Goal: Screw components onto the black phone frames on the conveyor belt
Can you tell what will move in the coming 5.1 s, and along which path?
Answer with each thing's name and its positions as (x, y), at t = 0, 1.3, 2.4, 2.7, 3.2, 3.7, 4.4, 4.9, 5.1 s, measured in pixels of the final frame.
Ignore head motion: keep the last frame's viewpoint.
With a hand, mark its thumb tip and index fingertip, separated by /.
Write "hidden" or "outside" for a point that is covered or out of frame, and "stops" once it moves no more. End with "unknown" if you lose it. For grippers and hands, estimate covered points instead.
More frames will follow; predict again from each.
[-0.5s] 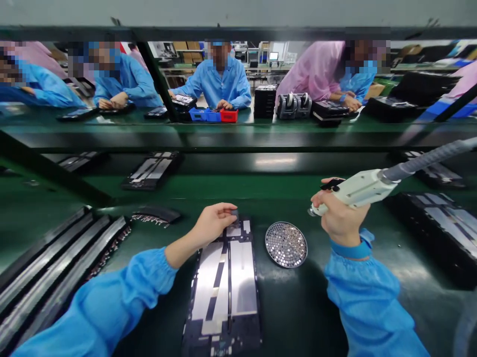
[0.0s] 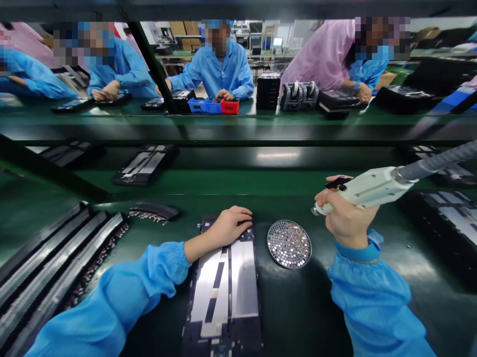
black phone frame with silver panels: (224, 288) (226, 289) (217, 294) (217, 297) (217, 296) (222, 301) (220, 304) stops
white electric screwdriver: (365, 189) (296, 212) (280, 218) (288, 214) (290, 213) (294, 216) (260, 221) (257, 222) (258, 225)
left hand: (250, 222)/(254, 223) (255, 270)/(253, 241) (257, 272)/(264, 247) (255, 272)/(262, 249) (256, 272)/(257, 244) (256, 273)/(258, 244) (260, 274)/(260, 244) stops
right hand: (324, 193)/(333, 185) (274, 217)/(271, 208) (267, 220)/(263, 208) (272, 219)/(269, 209) (274, 218)/(270, 208) (277, 221)/(272, 207) (250, 229)/(242, 215) (246, 231)/(241, 221) (245, 233)/(241, 223)

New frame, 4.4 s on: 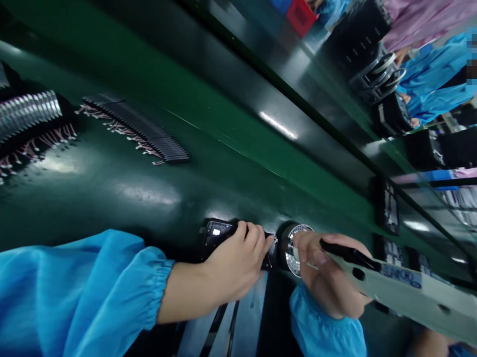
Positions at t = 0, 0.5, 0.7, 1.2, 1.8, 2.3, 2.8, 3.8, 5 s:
black phone frame with silver panels: (230, 309) (229, 310) (227, 309) (232, 298) (231, 299) (229, 301) (227, 304) (226, 306) (228, 312)
white electric screwdriver: (395, 290) (385, 285) (379, 286) (398, 270) (382, 258) (430, 311) (424, 333) (419, 329) (379, 319)
left hand: (263, 269)/(271, 237) (263, 269)/(271, 237) (262, 270)/(270, 238) (258, 268)/(267, 236) (258, 268)/(268, 236) (272, 265)/(275, 247) (274, 261)/(272, 262) (272, 260)/(274, 251) (254, 261)/(261, 231)
right hand: (320, 254)/(332, 241) (312, 253)/(324, 247) (307, 253)/(319, 247) (346, 247)/(357, 238) (333, 239)/(343, 230) (361, 275)/(379, 263) (347, 294)/(373, 283) (347, 289)/(369, 280) (306, 276)/(318, 271)

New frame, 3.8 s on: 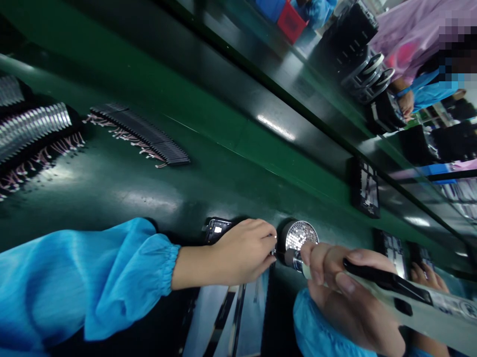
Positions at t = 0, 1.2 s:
white electric screwdriver: (402, 302) (369, 298)
left hand: (272, 255)/(274, 247) (255, 257)/(261, 229)
right hand: (341, 274)/(358, 263) (304, 266)/(314, 260)

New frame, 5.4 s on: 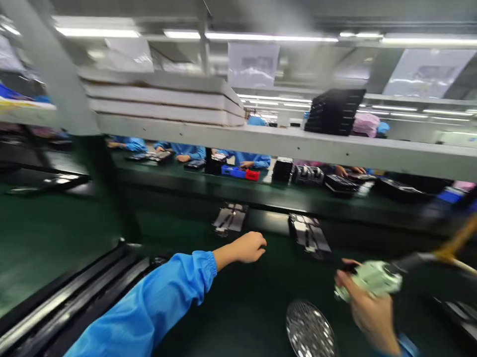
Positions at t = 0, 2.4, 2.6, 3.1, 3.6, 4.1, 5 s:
black phone frame with silver panels: (230, 218) (230, 218) (230, 218) (230, 218) (230, 218) outside (239, 334)
white electric screwdriver: (371, 280) (357, 255) (375, 268) (373, 270) (374, 273) (393, 292) (325, 293)
small black wired component: hidden hidden (218, 268) (262, 283) hidden hidden hidden
right hand: (341, 277)/(350, 270) (347, 260)/(349, 251) (352, 266)/(354, 260) (350, 267)/(352, 263) (352, 268)/(356, 260) (352, 281)/(359, 273) (303, 292)/(302, 283)

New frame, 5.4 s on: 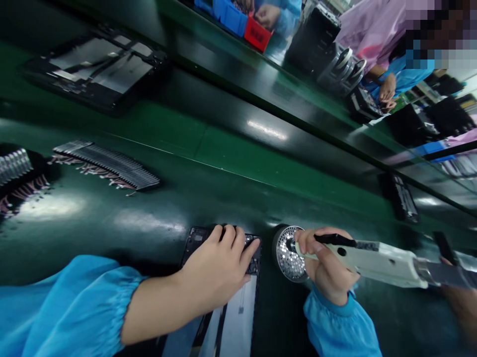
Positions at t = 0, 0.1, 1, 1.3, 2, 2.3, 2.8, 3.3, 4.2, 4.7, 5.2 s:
black phone frame with silver panels: (222, 305) (222, 305) (223, 318) (223, 320) (221, 320) (221, 317) (221, 317) (221, 318) (217, 334) stops
white electric screwdriver: (369, 261) (369, 260) (352, 281) (350, 279) (393, 285) (385, 265) (372, 256) (366, 255) hidden hidden (335, 321)
left hand: (250, 272)/(256, 239) (251, 271)/(257, 239) (259, 279)/(263, 247) (260, 279)/(263, 247) (259, 279)/(266, 250) (253, 281)/(267, 258) (249, 282)/(263, 256) (254, 282)/(260, 249) (259, 283)/(259, 242) stops
right hand: (315, 241)/(321, 234) (318, 243)/(324, 232) (297, 257)/(302, 246) (295, 255)/(299, 244) (332, 261)/(340, 245) (331, 248)/(339, 235) (322, 241)/(331, 230) (320, 239)/(327, 231) unknown

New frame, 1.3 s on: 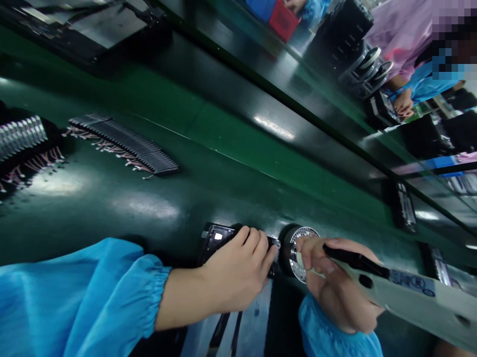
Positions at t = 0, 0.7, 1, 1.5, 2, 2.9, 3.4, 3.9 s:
black phone frame with silver panels: (235, 313) (233, 313) (231, 310) (231, 310) (231, 311) (228, 327) stops
white electric screwdriver: (397, 291) (438, 300) (420, 277) (403, 267) (395, 264) hidden hidden (383, 334)
left hand: (272, 276)/(276, 244) (271, 276)/(279, 247) (263, 278)/(278, 256) (259, 277)/(275, 254) (264, 278)/(272, 246) (270, 280)/(271, 239) stops
right hand: (324, 258)/(333, 247) (361, 268)/(375, 252) (355, 253)/(367, 241) (345, 245)/(357, 235) (342, 243)/(352, 236) unknown

